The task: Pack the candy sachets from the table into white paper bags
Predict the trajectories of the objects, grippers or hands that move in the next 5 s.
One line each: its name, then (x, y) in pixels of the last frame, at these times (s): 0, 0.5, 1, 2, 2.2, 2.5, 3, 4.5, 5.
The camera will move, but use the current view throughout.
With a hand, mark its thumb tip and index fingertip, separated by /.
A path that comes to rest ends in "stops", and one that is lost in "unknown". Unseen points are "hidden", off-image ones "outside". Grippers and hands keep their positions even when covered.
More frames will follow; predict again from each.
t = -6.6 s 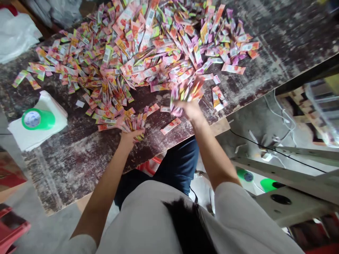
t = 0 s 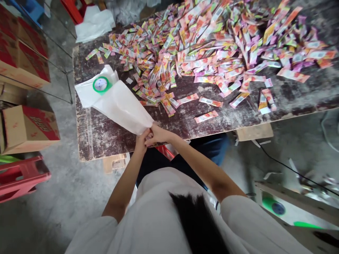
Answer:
white paper bag: (124, 108) (133, 118) (146, 119) (145, 122) (144, 122) (137, 125) (139, 122) (141, 125) (155, 136)
bunch of colorful candy sachets: (149, 134) (151, 138) (154, 142) (162, 137) (161, 136) (155, 130) (158, 133) hidden hidden
right hand: (143, 138)/(142, 122) (156, 131)/(158, 123) (161, 139)/(163, 136) (158, 144)/(157, 137) (156, 142)/(154, 135) (154, 136)/(146, 131) (154, 140)/(148, 137) unknown

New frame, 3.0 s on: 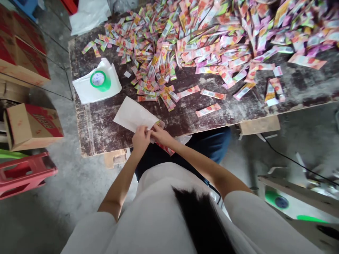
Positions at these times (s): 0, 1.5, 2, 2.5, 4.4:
white paper bag: (136, 117) (139, 121) (153, 131) (155, 131) (151, 118)
left hand: (149, 131)/(147, 129) (156, 143)/(157, 149) (143, 126)/(145, 125) (155, 117)/(158, 115) (165, 126)/(170, 121)

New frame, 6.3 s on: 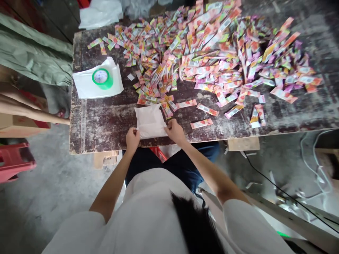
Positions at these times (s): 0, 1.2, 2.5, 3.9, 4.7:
white paper bag: (151, 121) outside hidden hidden hidden
handful of candy sachets: hidden hidden hidden (151, 60) (163, 102)
left hand: (138, 130)/(136, 130) (119, 140)/(125, 138) (134, 155)/(136, 151) (154, 68)/(143, 58) (158, 106)/(160, 106)
right hand: (165, 127)/(167, 122) outside unknown

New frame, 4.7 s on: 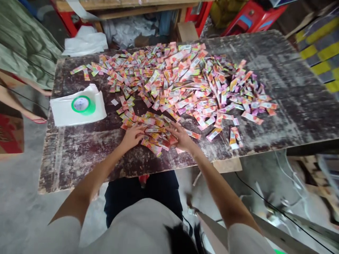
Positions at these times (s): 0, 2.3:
handful of candy sachets: (148, 130) (113, 108)
left hand: (143, 134)/(146, 134) (122, 110)/(118, 109)

